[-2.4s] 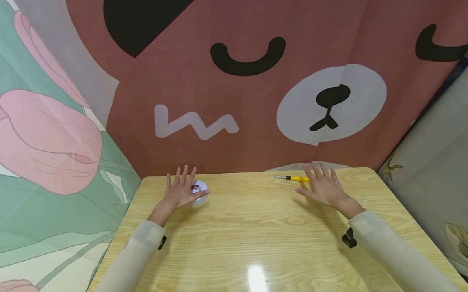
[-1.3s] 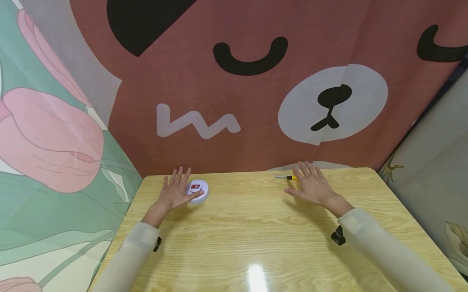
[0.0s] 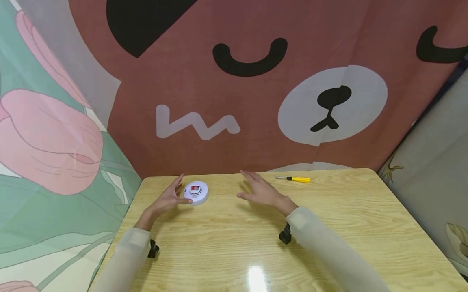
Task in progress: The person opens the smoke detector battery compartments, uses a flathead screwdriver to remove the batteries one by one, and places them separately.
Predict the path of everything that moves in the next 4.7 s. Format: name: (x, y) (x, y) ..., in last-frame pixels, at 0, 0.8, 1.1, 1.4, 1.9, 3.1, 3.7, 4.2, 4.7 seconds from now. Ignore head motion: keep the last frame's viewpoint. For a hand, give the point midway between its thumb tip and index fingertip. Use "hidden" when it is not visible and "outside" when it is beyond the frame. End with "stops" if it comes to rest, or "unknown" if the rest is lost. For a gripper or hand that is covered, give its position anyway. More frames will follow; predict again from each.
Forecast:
white round smoke detector: (196, 192) (196, 192) (195, 192) (196, 191) (196, 192) (223, 195) (241, 202) (252, 207) (255, 207)
left hand: (189, 187) (191, 191) (192, 192) (192, 192) (194, 193) (221, 196) (241, 202) (250, 205) (253, 208)
right hand: (240, 183) (212, 190) (204, 191) (202, 192) (202, 192) (229, 196) (249, 202) (260, 208) (263, 208)

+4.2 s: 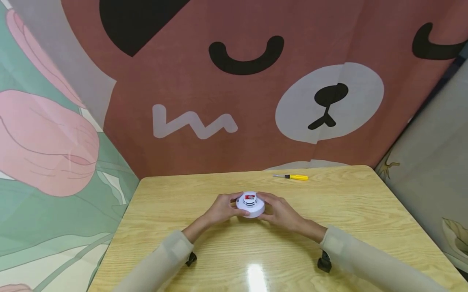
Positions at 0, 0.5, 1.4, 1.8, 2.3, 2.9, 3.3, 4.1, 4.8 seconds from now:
right hand: (258, 206) (261, 206) (264, 197) stops

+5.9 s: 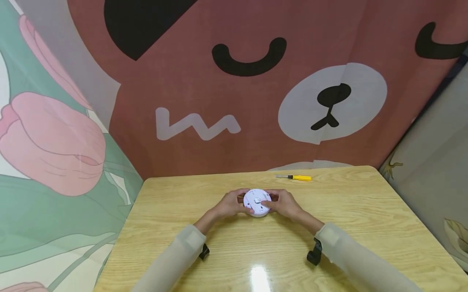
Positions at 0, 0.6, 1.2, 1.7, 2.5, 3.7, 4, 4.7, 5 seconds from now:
white battery cover plate: (257, 200) (257, 200) (258, 200) (257, 198) (257, 198) (260, 199) (262, 200) (276, 201) (282, 202)
right hand: (264, 198) (264, 197) (262, 197) (259, 200) (258, 204) (262, 202) (264, 204) (277, 204) (285, 204)

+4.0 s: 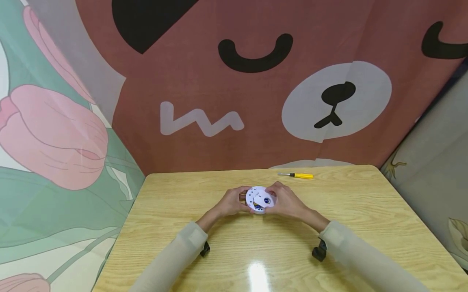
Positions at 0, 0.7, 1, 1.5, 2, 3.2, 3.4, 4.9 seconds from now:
white battery cover plate: (265, 198) (278, 199) (284, 199) (297, 199) (307, 198) (327, 198) (332, 197) (342, 199)
right hand: (267, 202) (280, 202) (287, 201) (299, 200) (309, 199) (329, 200) (334, 201) (343, 200)

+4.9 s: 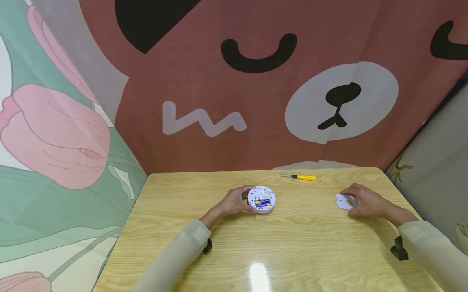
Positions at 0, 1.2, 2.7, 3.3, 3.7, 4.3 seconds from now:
white battery cover plate: (346, 202) hidden (355, 201) stops
right hand: (347, 203) (325, 187) (304, 179) (300, 178) stops

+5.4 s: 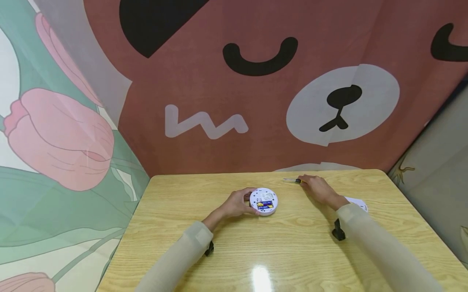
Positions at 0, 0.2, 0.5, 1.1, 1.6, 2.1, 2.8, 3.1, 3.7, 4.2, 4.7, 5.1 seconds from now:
yellow-handled screwdriver: (302, 181) (303, 180) (303, 180) (302, 181) (301, 184) (297, 187) (293, 190) (290, 193) (284, 195) (281, 197) stops
right hand: (302, 181) (302, 181) (304, 181) (302, 183) (300, 186) (297, 188) (295, 193) (292, 195) stops

